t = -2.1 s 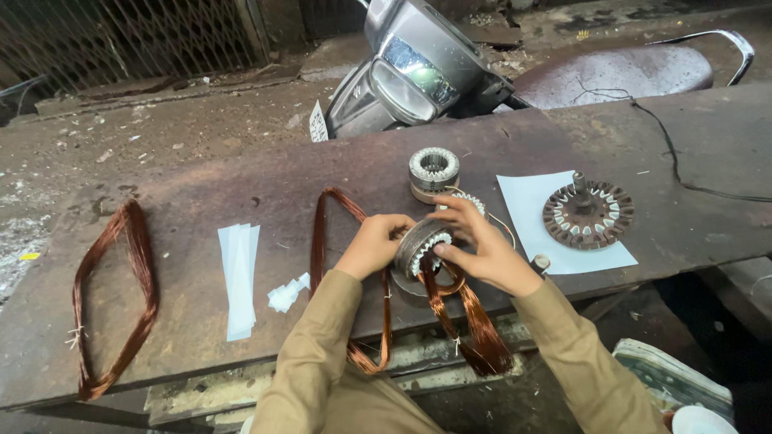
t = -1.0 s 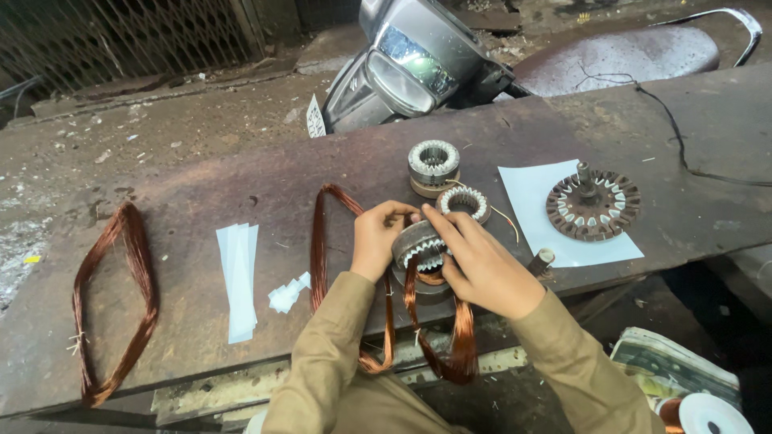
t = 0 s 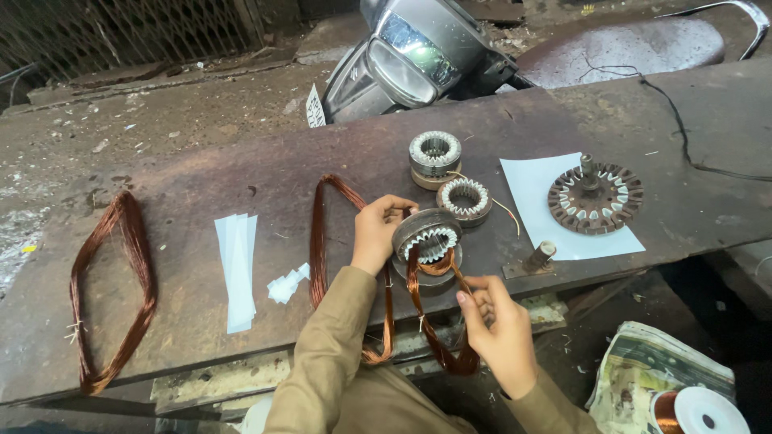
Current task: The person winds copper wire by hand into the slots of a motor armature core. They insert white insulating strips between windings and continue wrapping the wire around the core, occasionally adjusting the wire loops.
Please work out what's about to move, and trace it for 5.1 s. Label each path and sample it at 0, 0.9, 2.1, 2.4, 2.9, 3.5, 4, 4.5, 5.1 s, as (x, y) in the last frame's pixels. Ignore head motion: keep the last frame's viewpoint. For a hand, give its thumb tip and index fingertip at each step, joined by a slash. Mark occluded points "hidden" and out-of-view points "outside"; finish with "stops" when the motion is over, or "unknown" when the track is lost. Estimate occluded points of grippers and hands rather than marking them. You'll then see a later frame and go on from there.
copper wire coil: (458, 301) (460, 311) (457, 310) (456, 310) (457, 312) (457, 310) (455, 313) (461, 285) (448, 290)
left hand: (414, 210)/(413, 208) (423, 281)/(421, 254) (427, 280)/(417, 261) (425, 276)/(415, 260) (422, 268)/(396, 238) (430, 270)/(417, 205) (431, 266)/(416, 201) (431, 216)/(429, 206) (404, 240)/(415, 231)
right hand: (460, 296)/(465, 283) (445, 283)/(445, 255) (445, 270)/(445, 252) (445, 265)/(444, 251) (451, 262)/(460, 232) (438, 264)/(447, 197) (436, 262)/(441, 197) (440, 316)/(432, 293) (448, 309)/(449, 333)

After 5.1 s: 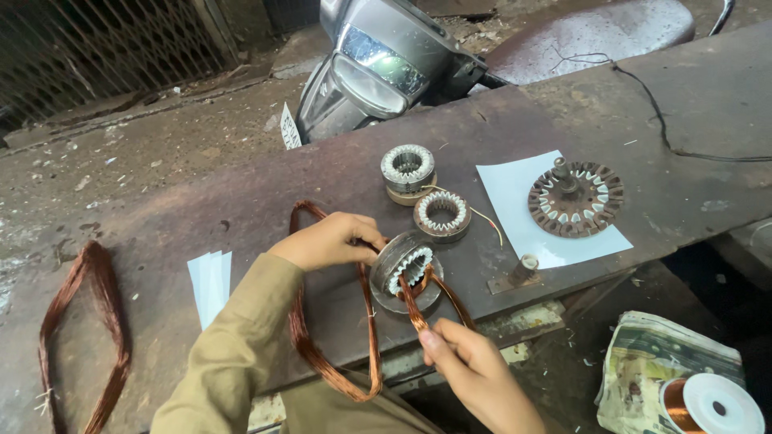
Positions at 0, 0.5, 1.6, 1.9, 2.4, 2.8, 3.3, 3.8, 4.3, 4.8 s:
copper wire coil: (425, 313) (459, 320) (444, 337) (473, 289) (482, 281) (478, 280) (479, 274) (482, 264) (488, 262) (490, 264)
right hand: (424, 336)/(428, 360) (481, 374)/(490, 374) (433, 263)/(375, 239) (399, 313)/(417, 280) (407, 290)/(410, 279) (405, 291)/(415, 289) (406, 299)/(414, 290) (413, 301)/(417, 284) (418, 293)/(422, 283) (419, 295)/(422, 284)

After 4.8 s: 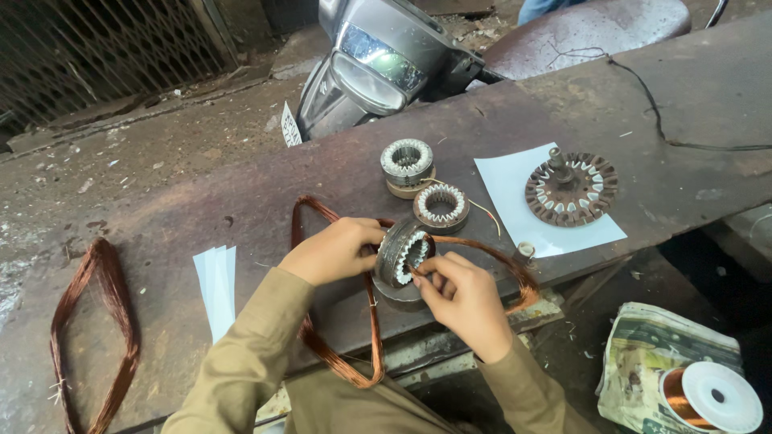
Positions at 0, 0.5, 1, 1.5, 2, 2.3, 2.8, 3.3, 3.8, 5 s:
copper wire coil: (489, 252) (491, 253) (488, 254) (489, 253) (481, 251) (465, 270) (465, 270) (465, 270) (465, 270) (466, 250)
small white insulating strip: hidden hidden hidden hidden hidden hidden (249, 346) (258, 363) (383, 406) (409, 271)
left hand: (379, 262)/(391, 246) (381, 261)/(395, 244) (378, 256)/(390, 242) (374, 261)/(385, 249) (357, 293)/(371, 262) (271, 348)/(257, 325) (271, 368)/(254, 354) (253, 396)/(266, 359) (381, 410)/(379, 390) (376, 265)/(358, 239)
right hand: (420, 282)/(423, 271) (419, 282)/(422, 272) (426, 282)/(424, 271) (441, 294)/(427, 273) (434, 305)/(420, 276) (447, 365)/(440, 349) (431, 386)/(425, 373) (407, 400)/(399, 381) (391, 419)/(388, 397) (426, 272)/(428, 270)

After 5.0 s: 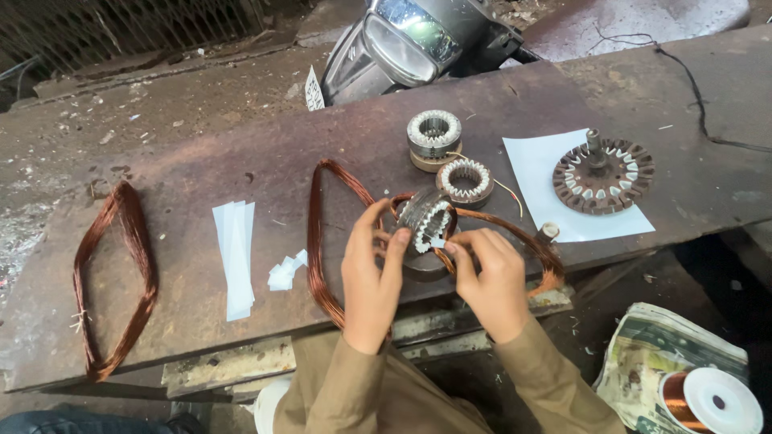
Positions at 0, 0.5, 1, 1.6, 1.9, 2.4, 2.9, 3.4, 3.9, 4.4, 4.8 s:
copper wire coil: (497, 225) (503, 226) (501, 226) (504, 226) (491, 267) (477, 282) (474, 287) (475, 291) (460, 298) (470, 295) (468, 297)
left hand: (405, 233)/(388, 206) (415, 235)/(407, 217) (415, 236)/(410, 219) (424, 239)/(409, 222) (427, 219)/(412, 210) (424, 225)/(408, 206) (414, 231)/(400, 227) (433, 246)/(404, 211) (417, 245)/(407, 209) (419, 246)/(403, 216) (417, 243)/(401, 218)
right hand: (454, 244)/(456, 243) (445, 250)/(450, 251) (435, 248)/(451, 248) (447, 261)/(473, 265) (460, 331)/(467, 327) (462, 363)/(468, 332) (442, 381)/(449, 340) (455, 265)/(478, 204) (438, 248)/(432, 182) (437, 242)/(431, 186) (435, 244)/(426, 192)

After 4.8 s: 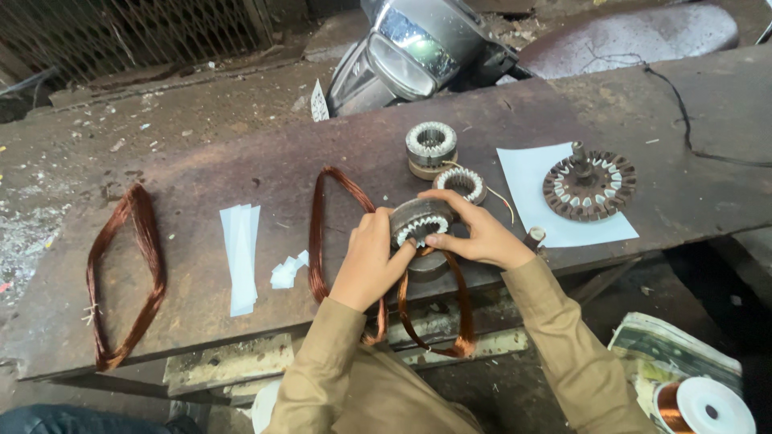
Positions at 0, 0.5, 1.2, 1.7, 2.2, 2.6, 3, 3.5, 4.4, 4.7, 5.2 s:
copper wire coil: (458, 295) (456, 295) (458, 291) (460, 290) (441, 300) (430, 301) (448, 301) (452, 301) (453, 294) (461, 293) (461, 298)
right hand: (427, 245)/(420, 196) (427, 248)/(421, 195) (433, 238)/(435, 187) (431, 343)/(428, 332) (446, 256)/(447, 235) (441, 265)/(428, 243) (441, 238)/(466, 202) (415, 243)/(425, 188) (419, 237)/(426, 204) stops

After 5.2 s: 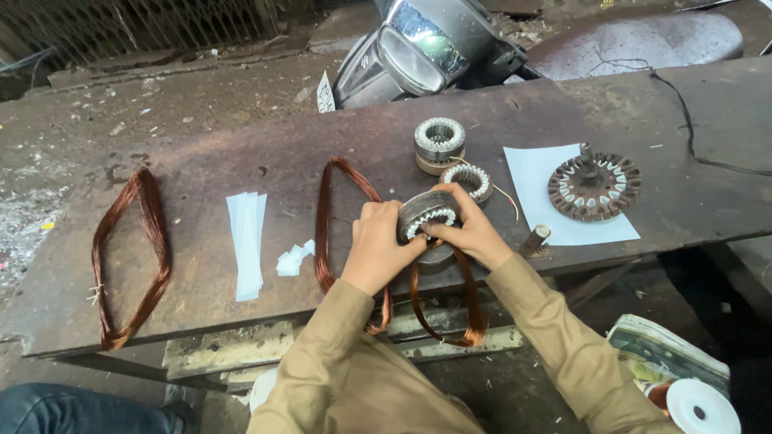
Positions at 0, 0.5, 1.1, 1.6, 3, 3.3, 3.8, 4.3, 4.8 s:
left hand: (422, 243)/(404, 212) (424, 240)/(409, 216) (424, 233)/(406, 216) (422, 232)/(407, 211) (443, 335)/(446, 321) (447, 334)/(463, 339) (444, 331)/(462, 339) (449, 335)/(468, 346) (448, 337)/(466, 347)
right hand: (428, 230)/(429, 196) (429, 223)/(433, 188) (461, 352)/(463, 328) (461, 358)/(460, 346) (460, 361)/(460, 339) (475, 359)/(474, 346) (488, 350)/(485, 338) (476, 353)/(475, 343) (488, 350)/(481, 338)

